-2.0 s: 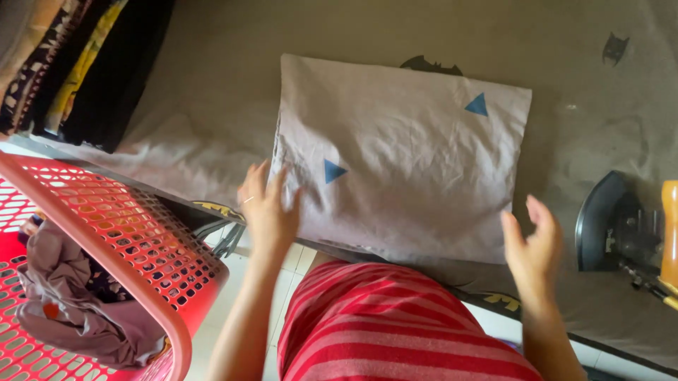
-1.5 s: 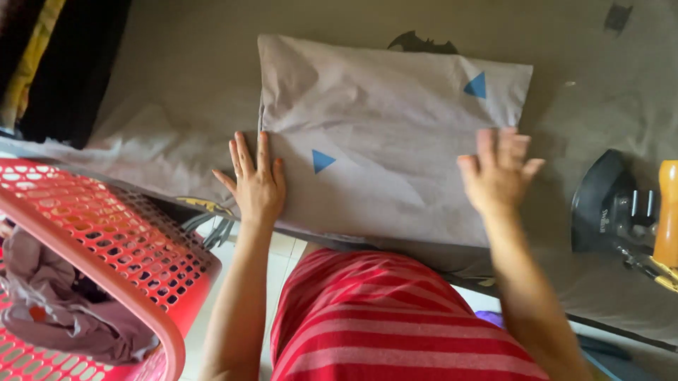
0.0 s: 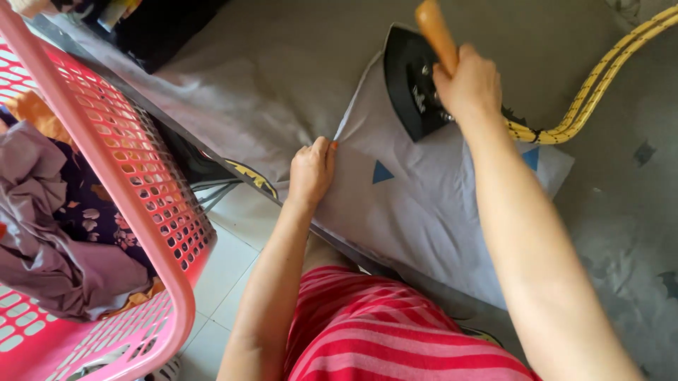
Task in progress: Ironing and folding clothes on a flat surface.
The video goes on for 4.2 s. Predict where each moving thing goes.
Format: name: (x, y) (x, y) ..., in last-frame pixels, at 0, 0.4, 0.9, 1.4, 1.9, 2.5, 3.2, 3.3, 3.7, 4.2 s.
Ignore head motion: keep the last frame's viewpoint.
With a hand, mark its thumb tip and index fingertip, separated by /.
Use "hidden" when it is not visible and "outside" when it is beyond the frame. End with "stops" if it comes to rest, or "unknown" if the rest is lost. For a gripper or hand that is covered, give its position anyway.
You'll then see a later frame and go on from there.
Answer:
light grey pillowcase with blue triangles: (434, 185) (447, 177) (447, 187) (463, 202) (556, 282) (488, 204) (488, 204) (488, 204) (475, 200) (452, 199)
black iron with wooden handle: (426, 83) (400, 214) (594, 239) outside outside outside outside outside (623, 284) (526, 260)
left hand: (336, 146)/(330, 152) (333, 143)/(327, 151) (333, 141)/(328, 145) (337, 195)/(330, 160) (306, 198)/(347, 129) (443, 197)/(458, 169) (390, 171)/(390, 139) (376, 169)/(375, 140) (336, 203)/(325, 198) (326, 217)/(319, 216)
right hand: (435, 71)/(456, 69) (401, 232)/(415, 219) (602, 244)/(612, 258) (455, 301)/(479, 276) outside (451, 192)/(468, 171) (494, 261)/(519, 245) (535, 274)/(571, 265) (625, 286)/(639, 308) (531, 251)/(550, 263)

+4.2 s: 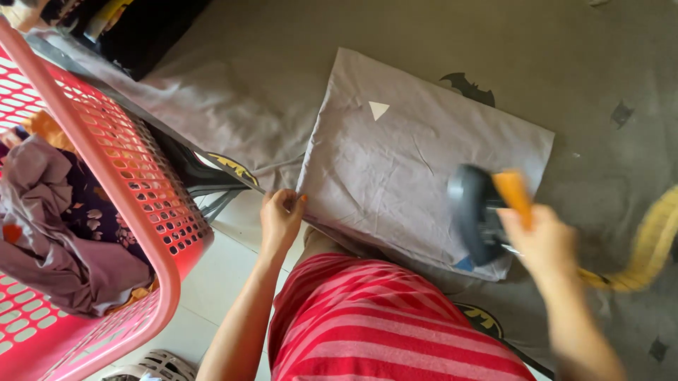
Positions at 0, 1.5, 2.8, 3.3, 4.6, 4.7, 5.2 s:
light grey pillowcase with blue triangles: (418, 167) (435, 164) (433, 168) (437, 171) (374, 167) (376, 166) (380, 165)
black iron with wooden handle: (489, 215) (545, 249) (488, 233) (615, 297) stops
left hand: (302, 201)/(296, 201) (303, 202)/(301, 195) (296, 197)/(298, 202) (299, 201)/(298, 199) (334, 189)/(328, 171) (333, 196)/(331, 162) (328, 192)/(320, 162)
right hand: (506, 213)/(528, 223) (546, 252)/(552, 272) (481, 227)/(494, 241) (578, 291)/(588, 298) (394, 140)/(407, 117) (414, 97)/(435, 70) (423, 90)/(433, 88)

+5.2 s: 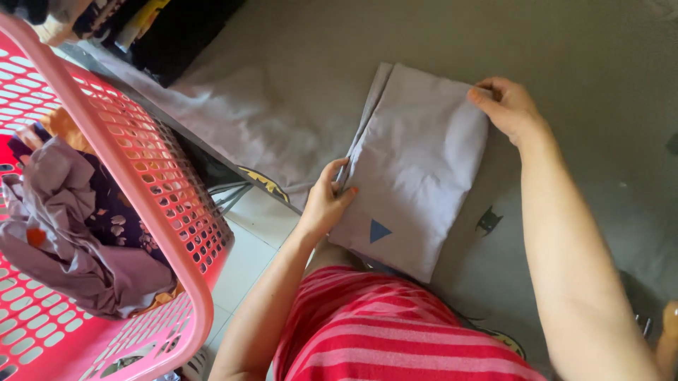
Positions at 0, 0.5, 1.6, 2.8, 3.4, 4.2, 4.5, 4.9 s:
light grey pillowcase with blue triangles: (411, 169) (412, 171) (460, 200) (445, 205) (420, 196) (419, 191) (425, 209) (303, 65)
black iron with wooden handle: (651, 323) (651, 323) (651, 323) (651, 323) (595, 290) (385, 213) (554, 296) (592, 331)
left hand: (356, 195)/(350, 163) (352, 213)/(327, 191) (385, 225)/(369, 228) (405, 178)/(401, 144) (325, 240)/(324, 237) (306, 232)/(312, 232) (340, 239)/(347, 235) (375, 227)/(380, 174)
right hand: (465, 93)/(473, 91) (468, 131)/(484, 116) (519, 268)/(531, 261) (511, 231)/(544, 218) (614, 298)/(621, 293) (388, 218)/(406, 211) (573, 300)/(587, 323) (618, 339)/(623, 357)

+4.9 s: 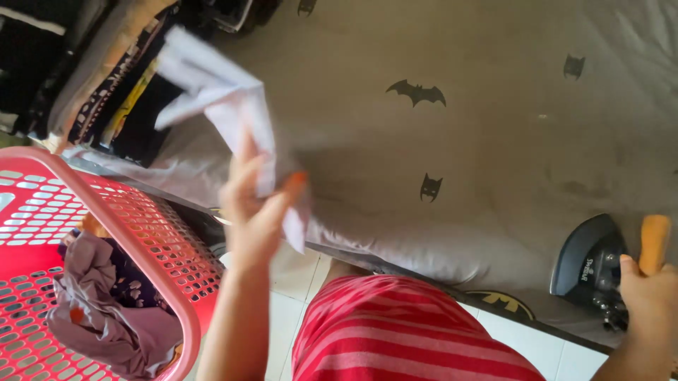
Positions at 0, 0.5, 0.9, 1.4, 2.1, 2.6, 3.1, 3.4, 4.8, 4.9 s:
light grey pillowcase with blue triangles: (233, 111) (386, 184) (386, 184) (386, 184) (386, 184) (396, 175) (403, 196) (397, 139) outside outside
black iron with wooden handle: (604, 262) (602, 255) (437, 234) (397, 133) (478, 196) (583, 210) (585, 194) stops
left hand: (296, 190)/(284, 151) (414, 231)/(410, 190) (344, 167)/(338, 141) (328, 158)/(321, 136) (336, 154)/(329, 131) (309, 199)/(304, 198) (333, 238)/(338, 218) (320, 183)/(325, 143) (293, 147)/(290, 137) (311, 191)/(310, 180)
right hand: (632, 261)/(647, 277) (625, 250)/(637, 269) (441, 229)/(462, 226) (381, 120)/(402, 116) (489, 187)/(510, 197) (580, 207)/(606, 201) (498, 185)/(505, 187) (487, 53)/(486, 50) unknown

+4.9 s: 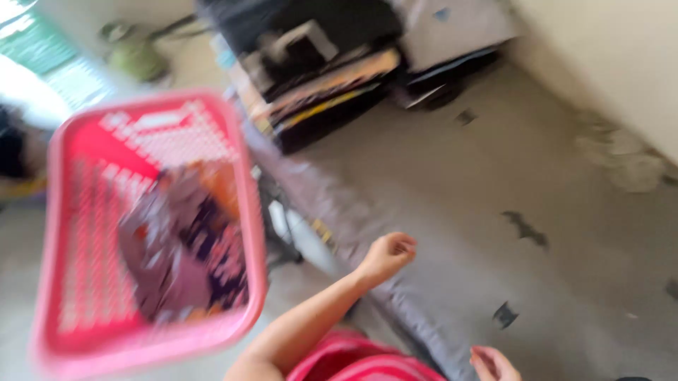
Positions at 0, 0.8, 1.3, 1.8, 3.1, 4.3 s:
navy floral pillowcase: (220, 254) (220, 254) (220, 254) (203, 205) hidden (501, 283)
grey cloth with orange triangles: (164, 254) (164, 254) (177, 198) (157, 211) hidden (571, 252)
left hand: (409, 255)/(414, 247) (238, 205)/(238, 194) (218, 210)/(217, 181) (157, 195)/(171, 185) unknown
right hand: (475, 361)/(476, 351) (445, 359)/(447, 349) (386, 345)/(392, 331) (367, 313)/(373, 302) outside (591, 343)/(611, 344)

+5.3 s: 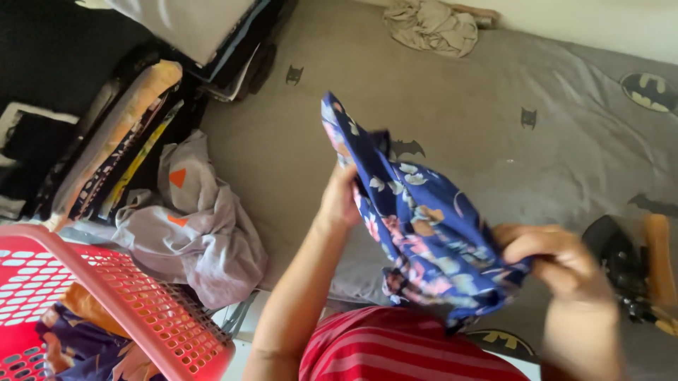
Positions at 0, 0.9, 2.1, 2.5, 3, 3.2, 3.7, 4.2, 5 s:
navy floral pillowcase: (429, 233) outside (662, 194) (635, 244) (527, 171) (589, 100) (428, 163) (406, 198) (410, 206)
left hand: (361, 166)/(368, 153) (639, 237)/outside (510, 225)/(528, 175) (396, 65)/(402, 56) outside (342, 38)/outside (322, 250)/(322, 237) (303, 289)/(309, 275) (320, 220)/(310, 226)

